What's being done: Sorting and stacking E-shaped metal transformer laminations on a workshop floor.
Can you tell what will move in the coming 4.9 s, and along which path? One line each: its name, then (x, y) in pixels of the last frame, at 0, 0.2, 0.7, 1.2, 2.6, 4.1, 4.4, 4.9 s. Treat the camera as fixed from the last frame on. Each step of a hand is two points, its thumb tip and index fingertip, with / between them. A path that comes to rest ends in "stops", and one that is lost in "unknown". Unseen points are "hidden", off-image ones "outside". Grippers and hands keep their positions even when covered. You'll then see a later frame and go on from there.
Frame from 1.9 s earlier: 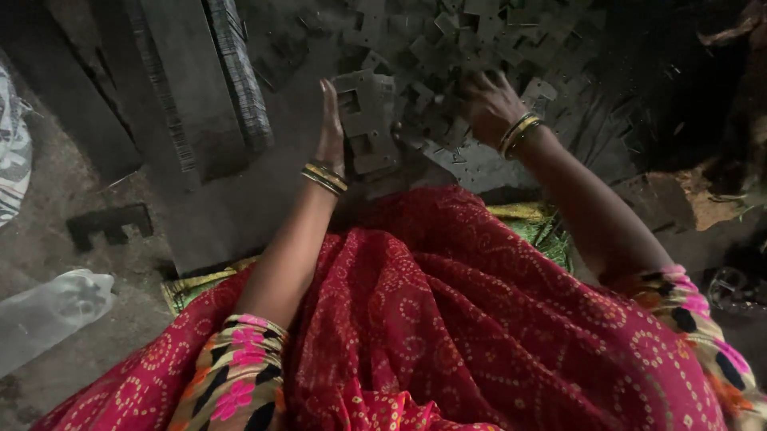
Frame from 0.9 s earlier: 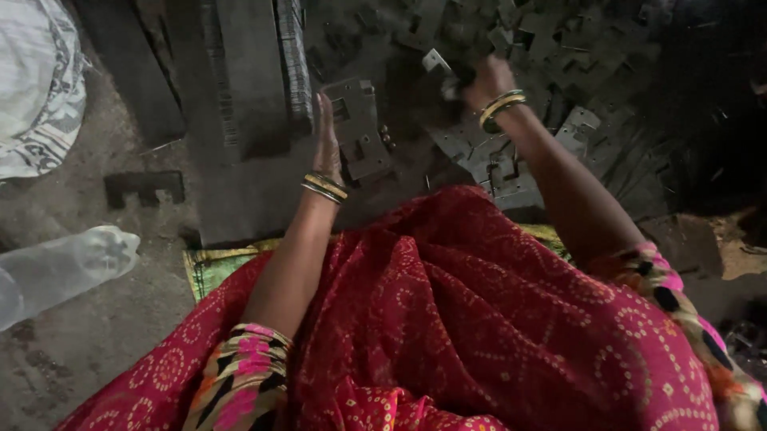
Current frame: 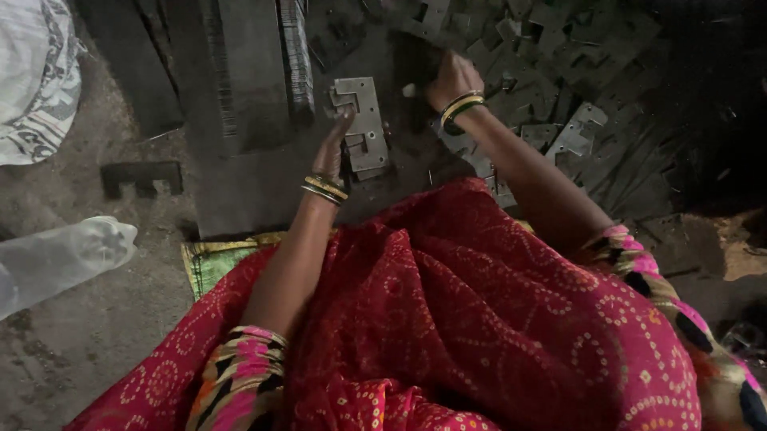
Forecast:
stack of E-shaped metal laminations: (361, 123) (357, 129) (357, 130) (356, 130) (360, 124) (378, 114) (426, 130) (400, 128)
left hand: (348, 113)/(363, 116) (333, 113)/(349, 111) (313, 110)/(309, 94) (330, 108)/(362, 103) (327, 106)/(326, 97) (392, 118)/(394, 106) (405, 151)/(411, 128) (345, 108)/(342, 83)
right hand: (436, 90)/(445, 74) (408, 83)/(418, 67) (442, 125)/(432, 115) (446, 124)/(444, 110) (433, 133)/(434, 96) (443, 118)/(457, 81) (420, 144)/(435, 94) (416, 144)/(432, 93)

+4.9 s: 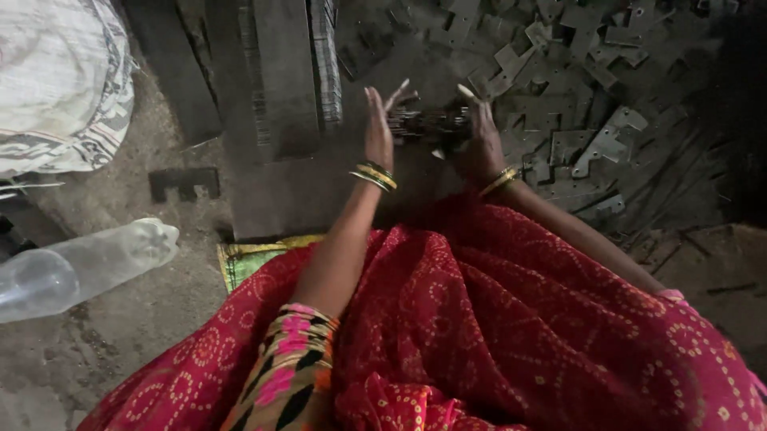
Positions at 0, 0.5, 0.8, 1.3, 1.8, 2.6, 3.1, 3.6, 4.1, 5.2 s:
stack of E-shaped metal laminations: (429, 125) (437, 121) (448, 123) (458, 133) outside outside stops
left hand: (375, 104)/(374, 79) (353, 102)/(380, 75) (406, 108)/(411, 79) (430, 145)/(440, 109) (281, 11)/outside (348, 189)/(357, 130) (347, 174)/(354, 128) (349, 165)/(355, 133) (346, 167)/(352, 137) (416, 167)/(416, 133)
right hand: (445, 142)/(464, 89) (457, 131)/(486, 80) (460, 133)/(480, 91) (453, 153)/(480, 107) (473, 163)/(478, 132) (647, 69)/(679, 64) (597, 83)/(612, 87) (636, 41)/(638, 58) (630, 19)/(654, 12) (592, 77)/(590, 72)

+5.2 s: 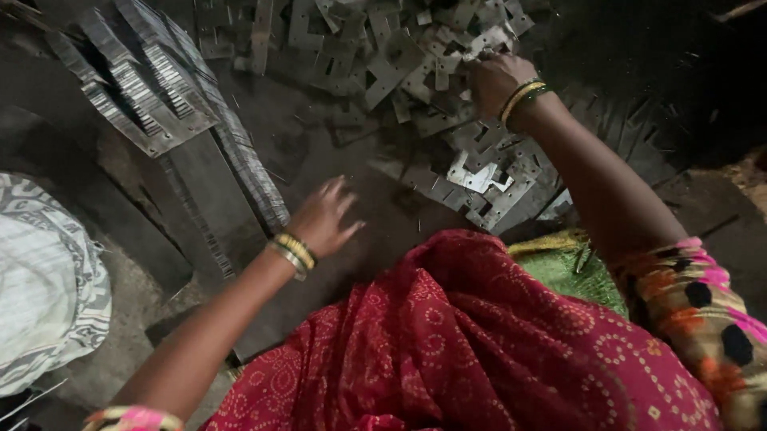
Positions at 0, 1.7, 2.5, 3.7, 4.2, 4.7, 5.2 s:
small stack of E-shaped metal laminations: hidden hidden (405, 99) (421, 164) (404, 169) (407, 162) (393, 161)
right hand: (487, 93)/(484, 88) (503, 42)/(486, 36) (508, 58)/(512, 38) (464, 139)/(457, 120) (471, 71)/(479, 56) (446, 70)/(456, 48) (467, 27)/outside

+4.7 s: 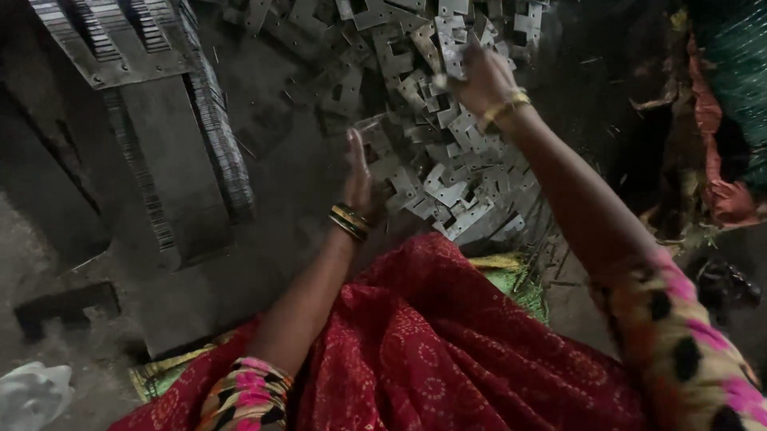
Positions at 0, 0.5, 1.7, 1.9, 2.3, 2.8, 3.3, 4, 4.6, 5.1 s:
small stack of E-shaped metal laminations: (386, 162) (379, 157) (387, 155) (384, 153) (378, 166) (380, 161) (389, 163) (387, 164) (381, 164) (390, 178)
left hand: (364, 176)/(367, 141) (356, 154)/(347, 128) (347, 133)/(349, 125) (320, 151)/(352, 135) (324, 174)/(357, 142) (324, 161)/(355, 142) (363, 145)/(369, 132) (364, 140)/(360, 135) (359, 147)/(359, 136) (349, 136)/(368, 146)
right hand: (449, 83)/(460, 65) (476, 50)/(497, 22) (482, 122)/(504, 101) (489, 115)/(505, 100) (492, 122)/(507, 101) (535, 92)/(538, 82) (477, 107)/(486, 93) (480, 99)/(472, 76) (458, 102)/(441, 74) (465, 110)/(467, 80)

